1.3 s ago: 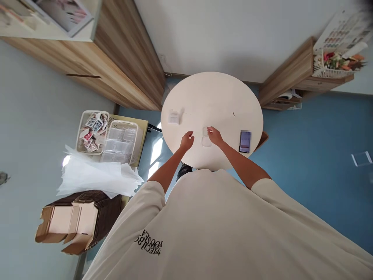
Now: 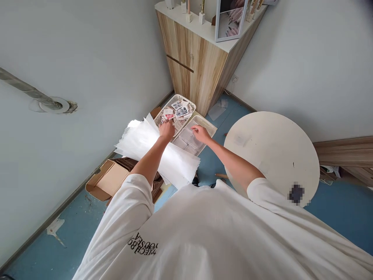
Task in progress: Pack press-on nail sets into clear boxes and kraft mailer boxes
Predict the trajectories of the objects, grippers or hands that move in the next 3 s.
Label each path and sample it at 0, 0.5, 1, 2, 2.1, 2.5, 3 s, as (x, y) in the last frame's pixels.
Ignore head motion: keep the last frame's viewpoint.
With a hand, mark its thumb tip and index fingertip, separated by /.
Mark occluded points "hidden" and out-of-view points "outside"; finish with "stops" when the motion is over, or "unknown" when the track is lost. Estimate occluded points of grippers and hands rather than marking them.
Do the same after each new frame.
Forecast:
card of pink press-on nails: hidden (167, 113) (168, 113) (253, 143) (262, 151) (275, 168) (265, 176)
left hand: (174, 126)/(174, 122) (169, 128)/(171, 122) (171, 125)/(173, 120) (249, 142)/(252, 140) (260, 148)/(259, 148) (270, 166)/(270, 168) (262, 170)/(262, 172)
right hand: (194, 130)/(189, 129) (187, 129)/(183, 129) (188, 129)/(184, 129) (258, 149)/(255, 148) (267, 157)/(263, 155) (277, 176)/(274, 172) (270, 180)/(269, 181)

